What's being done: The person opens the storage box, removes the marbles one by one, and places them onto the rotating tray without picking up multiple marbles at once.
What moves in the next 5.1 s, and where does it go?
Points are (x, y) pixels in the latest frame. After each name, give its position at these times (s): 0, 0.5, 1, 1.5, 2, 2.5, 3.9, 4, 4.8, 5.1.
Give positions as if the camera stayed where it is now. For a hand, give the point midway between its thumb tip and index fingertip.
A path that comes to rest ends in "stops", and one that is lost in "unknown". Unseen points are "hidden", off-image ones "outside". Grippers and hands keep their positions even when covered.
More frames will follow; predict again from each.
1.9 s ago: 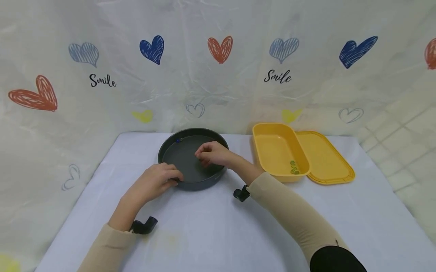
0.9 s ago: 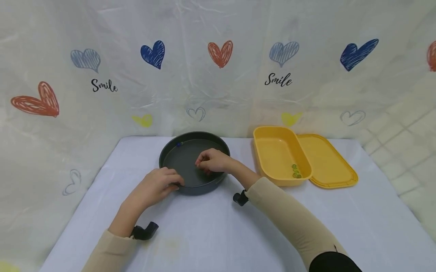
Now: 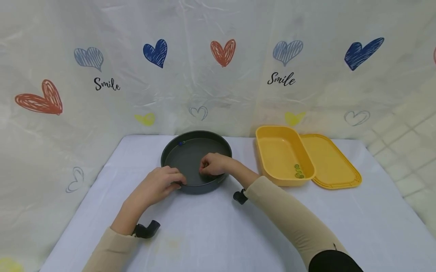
green glass marble: (201, 172) (197, 183) hidden hidden hidden hidden hidden hidden hidden hidden
right hand: (207, 173) (205, 169) (232, 155) (267, 155) (275, 167) (276, 172) (290, 177) (290, 177) (282, 167) (278, 159)

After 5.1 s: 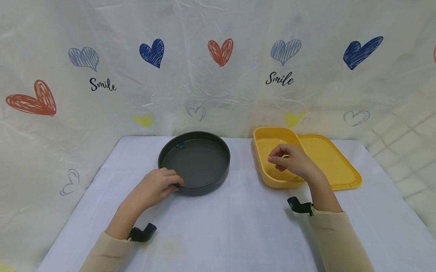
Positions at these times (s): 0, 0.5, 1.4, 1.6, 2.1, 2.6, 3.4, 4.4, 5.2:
red glass marble: (268, 159) (264, 153) (232, 136) (225, 142) (211, 154) (206, 161) (199, 171) hidden hidden
right hand: (276, 160) (272, 153) (241, 133) (233, 138) (216, 150) (210, 158) (205, 173) (219, 162) (278, 164)

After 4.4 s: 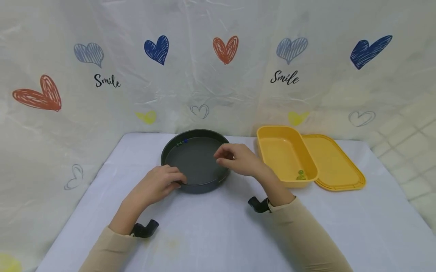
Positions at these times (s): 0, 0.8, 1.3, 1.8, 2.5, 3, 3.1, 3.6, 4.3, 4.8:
green glass marble: hidden hidden hidden hidden hidden hidden (278, 159) (264, 155) (245, 150) (229, 150)
right hand: (223, 161) (282, 163) (297, 169) unknown

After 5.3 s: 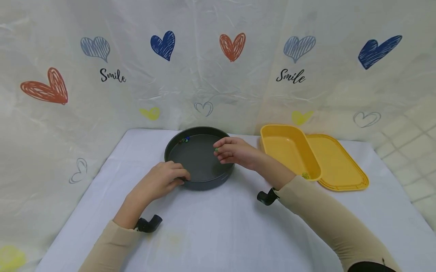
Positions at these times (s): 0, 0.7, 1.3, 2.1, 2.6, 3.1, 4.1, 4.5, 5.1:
green glass marble: (216, 153) (203, 161) (199, 170) hidden hidden hidden hidden hidden hidden
right hand: (222, 149) (207, 160) (206, 171) (211, 164) (244, 154) (277, 159) (297, 175) (300, 176) (300, 179)

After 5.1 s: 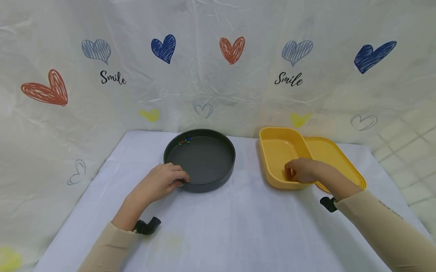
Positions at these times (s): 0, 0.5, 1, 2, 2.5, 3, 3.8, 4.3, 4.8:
green glass marble: hidden hidden hidden (276, 157) (266, 153) (248, 152) (218, 155) (204, 159) (199, 165)
right hand: (298, 180) (294, 181) (293, 176) (283, 158) (272, 152) (255, 150) (224, 153) (210, 158) (206, 166)

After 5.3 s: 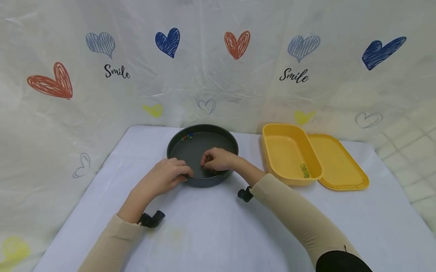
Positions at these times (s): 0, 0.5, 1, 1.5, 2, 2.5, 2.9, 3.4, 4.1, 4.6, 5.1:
green glass marble: hidden hidden hidden hidden hidden hidden hidden hidden hidden (270, 153) (253, 150)
right hand: (209, 167) (208, 167) (225, 154) (281, 151) (297, 163) (302, 167) (301, 165) (302, 166) (293, 162) (278, 157) (260, 151)

